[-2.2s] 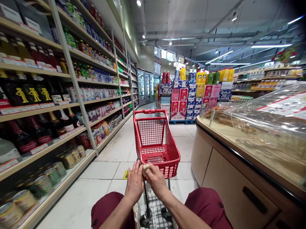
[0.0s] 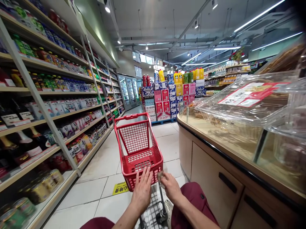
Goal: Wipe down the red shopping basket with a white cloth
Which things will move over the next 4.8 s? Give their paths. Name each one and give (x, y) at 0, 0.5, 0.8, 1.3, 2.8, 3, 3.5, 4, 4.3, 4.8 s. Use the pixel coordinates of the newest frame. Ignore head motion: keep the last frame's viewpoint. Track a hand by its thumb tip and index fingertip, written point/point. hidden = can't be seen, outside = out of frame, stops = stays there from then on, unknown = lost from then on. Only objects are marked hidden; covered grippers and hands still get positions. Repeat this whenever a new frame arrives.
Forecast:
white cloth: (160, 176) (163, 165) (162, 153) (148, 162) (147, 166) (147, 168) (150, 164) (146, 170) (157, 168) (145, 168)
left hand: (145, 189)/(153, 172) (143, 187)/(152, 171) (140, 185)/(145, 168) (133, 189)/(139, 171) (129, 195)/(132, 174) (129, 196)/(131, 175) (127, 197)/(131, 176) (125, 198)/(130, 176) (142, 178)/(139, 165) (147, 171)/(145, 169)
right hand: (164, 175)/(159, 175) (168, 174)/(161, 170) (165, 163)/(159, 159) (154, 166)/(148, 163) (151, 173)/(144, 168) (154, 173)/(145, 166) (153, 174)/(150, 166) (150, 174)/(145, 168) (161, 168)/(158, 162) (147, 182)/(144, 165)

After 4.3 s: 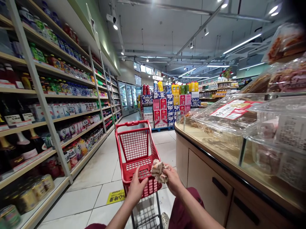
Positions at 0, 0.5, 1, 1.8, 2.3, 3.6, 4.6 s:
white cloth: (159, 170) (148, 170) (158, 167) (144, 170) (156, 167) (157, 171) (156, 170)
left hand: (145, 180)/(141, 168) (150, 173)/(148, 171) (141, 183)/(142, 174) (131, 199)/(134, 178) (130, 201)/(133, 178) (130, 204)/(133, 180) (131, 202)/(134, 179)
right hand: (162, 170)/(159, 165) (150, 183)/(147, 168) (157, 173)/(152, 169) (150, 177)/(144, 170) (153, 175)/(147, 171) (161, 177)/(155, 169) (160, 178)/(154, 168)

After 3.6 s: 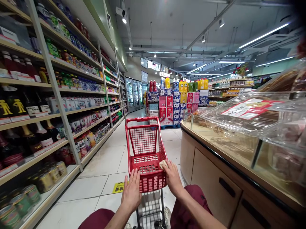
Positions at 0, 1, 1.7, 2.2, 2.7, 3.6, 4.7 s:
white cloth: (163, 164) (162, 163) (160, 164) (147, 167) (141, 169) (163, 162) (164, 163)
left hand: (136, 192)/(139, 171) (138, 190)/(140, 170) (137, 192)/(140, 170) (133, 195)/(138, 173) (128, 192)/(134, 171) (134, 192)/(141, 172) (135, 191)/(141, 172)
right hand: (166, 171)/(161, 163) (166, 171)/(159, 162) (162, 172)/(155, 164) (153, 175)/(146, 167) (151, 176)/(143, 168) (165, 174)/(157, 163) (164, 174)/(156, 165)

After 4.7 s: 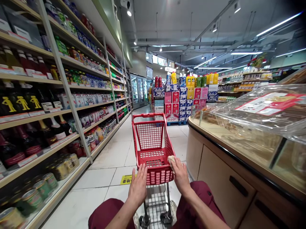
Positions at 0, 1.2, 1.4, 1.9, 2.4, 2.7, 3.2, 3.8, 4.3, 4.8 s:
red shopping cart: (153, 149) (153, 150) (153, 152) (157, 152) (153, 153) (144, 154) (139, 157) (141, 156) (142, 159) (141, 156)
white cloth: (171, 160) (156, 165) (170, 162) (176, 162) (186, 151) (178, 159) (167, 153) (165, 152) (173, 153) (182, 152)
left hand: (143, 186)/(149, 168) (147, 184)/(151, 167) (141, 181)/(145, 165) (160, 184)/(158, 173) (159, 172)/(161, 157) (149, 169)/(152, 154) (140, 169)/(143, 155) (143, 171)/(147, 155) stops
right hand: (171, 171)/(163, 161) (169, 173)/(160, 164) (175, 172)/(167, 161) (182, 171)/(174, 162) (193, 161)/(183, 155) (186, 168)/(176, 160) (173, 160)/(166, 152) (173, 161)/(166, 153) (176, 155)/(173, 149) (187, 156)/(181, 152)

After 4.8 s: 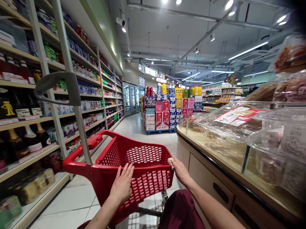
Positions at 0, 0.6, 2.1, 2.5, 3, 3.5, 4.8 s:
red shopping cart: (129, 168) (130, 173) (129, 171) (128, 174) (129, 171) (132, 174) (130, 181)
white cloth: (171, 162) (142, 169) (157, 164) (174, 166) (167, 167) (158, 186) (117, 196)
left hand: (129, 187)/(134, 167) (116, 187)/(119, 168) (126, 186)/(131, 169) (140, 186)/(144, 169) (144, 195)/(151, 177) (134, 200)/(141, 181) (90, 213)/(98, 186)
right hand: (175, 166)/(169, 161) (153, 174)/(144, 165) (164, 174)/(156, 165) (175, 174)/(168, 163) (175, 184)/(170, 172) (162, 187)/(156, 179) (121, 196)/(109, 191)

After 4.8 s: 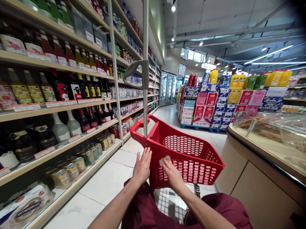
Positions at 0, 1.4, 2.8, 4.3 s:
red shopping cart: (176, 155) (175, 150) (172, 147) (175, 150)
white cloth: (164, 161) (200, 169) (195, 150) (197, 152)
left hand: (146, 164)/(151, 149) (185, 169)/(191, 157) (175, 157)/(178, 147) (173, 162)/(177, 149)
right hand: (167, 163)/(159, 155) (205, 173)/(197, 162) (206, 159)/(198, 150) (209, 166)/(198, 153)

